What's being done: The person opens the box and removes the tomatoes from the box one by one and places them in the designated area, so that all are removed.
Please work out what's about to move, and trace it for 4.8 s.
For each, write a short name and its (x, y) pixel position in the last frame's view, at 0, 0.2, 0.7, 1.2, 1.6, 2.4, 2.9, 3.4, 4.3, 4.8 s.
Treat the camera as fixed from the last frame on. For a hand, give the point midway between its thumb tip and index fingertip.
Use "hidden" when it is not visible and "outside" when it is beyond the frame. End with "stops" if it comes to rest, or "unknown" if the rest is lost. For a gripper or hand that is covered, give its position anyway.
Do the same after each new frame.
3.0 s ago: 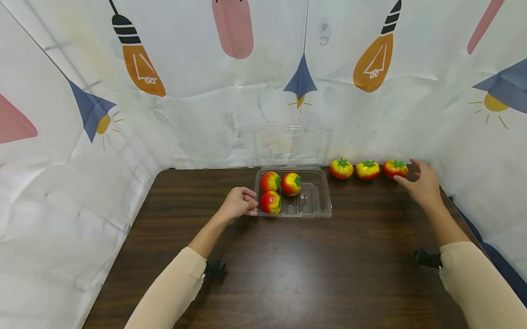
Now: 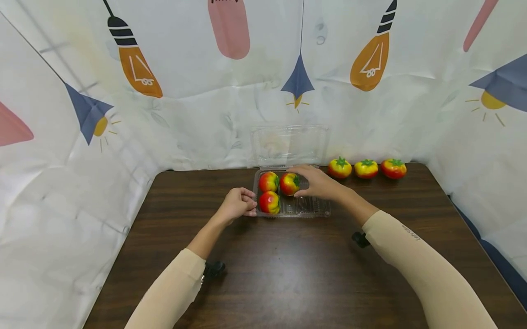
red and yellow tomato: (289, 184) (289, 184) (289, 185) (288, 185) (288, 187) (287, 190) (288, 188) (290, 186) (307, 180) (325, 179)
right hand: (283, 184) (281, 186) (278, 188) (277, 188) (278, 190) (275, 193) (278, 190) (278, 188) (296, 181) (314, 179)

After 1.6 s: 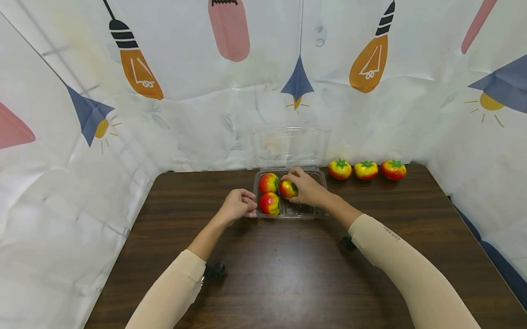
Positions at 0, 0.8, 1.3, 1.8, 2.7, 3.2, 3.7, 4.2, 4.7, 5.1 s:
red and yellow tomato: (288, 188) (287, 191) (288, 189) (290, 187) (307, 181) (325, 180) (342, 180) (349, 184) (348, 188) (348, 190)
right hand: (278, 191) (275, 194) (278, 191) (278, 189) (296, 182) (314, 180) (333, 181) (341, 184) (340, 188) (340, 190)

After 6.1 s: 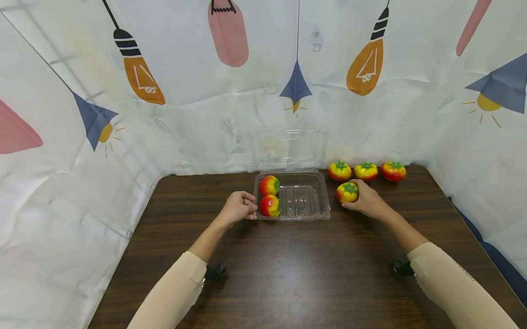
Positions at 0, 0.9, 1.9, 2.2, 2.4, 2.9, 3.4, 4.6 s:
right hand: (341, 193) (340, 193) (347, 188) (347, 184) (342, 182) (320, 181) (294, 184) (263, 207)

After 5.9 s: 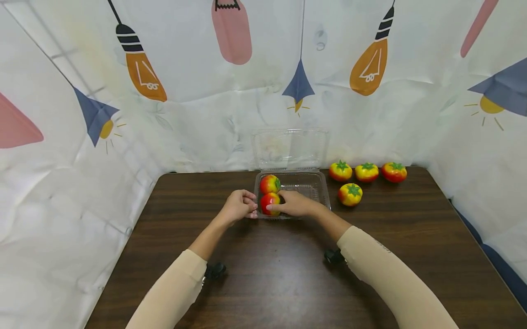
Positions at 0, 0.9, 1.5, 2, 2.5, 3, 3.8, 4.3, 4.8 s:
red and yellow tomato: (270, 204) (274, 203) (283, 196) (301, 189) (322, 186) (344, 186) (374, 186) (381, 185) (381, 189)
right hand: (261, 205) (266, 203) (274, 197) (291, 190) (312, 186) (335, 185) (366, 184) (375, 182) (376, 189)

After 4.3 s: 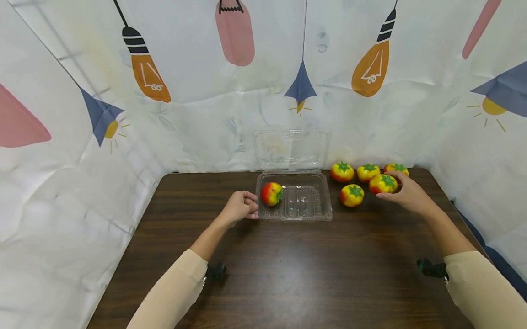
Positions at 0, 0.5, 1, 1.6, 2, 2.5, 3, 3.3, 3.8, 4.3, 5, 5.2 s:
right hand: (377, 183) (377, 190) (375, 192) (375, 193) (375, 194) (375, 194) (376, 192) (378, 192) (380, 189) (367, 184) (330, 185) (318, 186)

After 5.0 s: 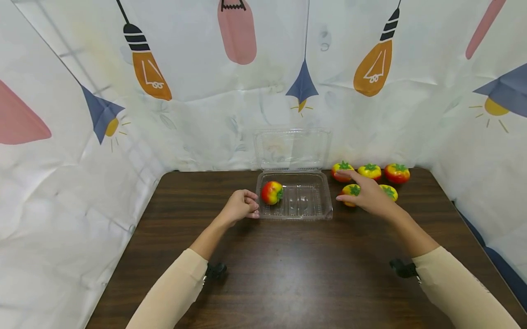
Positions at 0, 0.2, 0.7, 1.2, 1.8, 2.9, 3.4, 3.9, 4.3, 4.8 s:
red and yellow tomato: (273, 193) (273, 193) (273, 193) (273, 193) (273, 193) (272, 193) (274, 192) (278, 190) (284, 189) (291, 187)
right hand: (330, 185) (319, 185) (298, 185) (279, 188) (267, 191) (259, 194) (260, 194) (265, 191) (270, 189) (279, 187)

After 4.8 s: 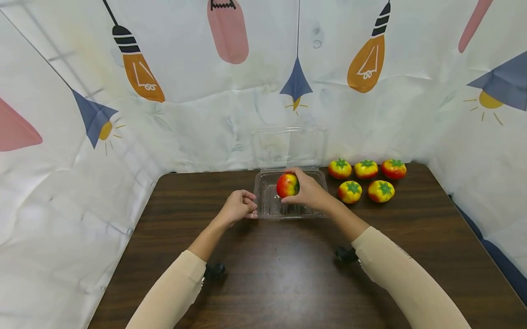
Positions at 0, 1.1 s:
red and yellow tomato: (287, 186) (336, 181)
right hand: (275, 186) (326, 178)

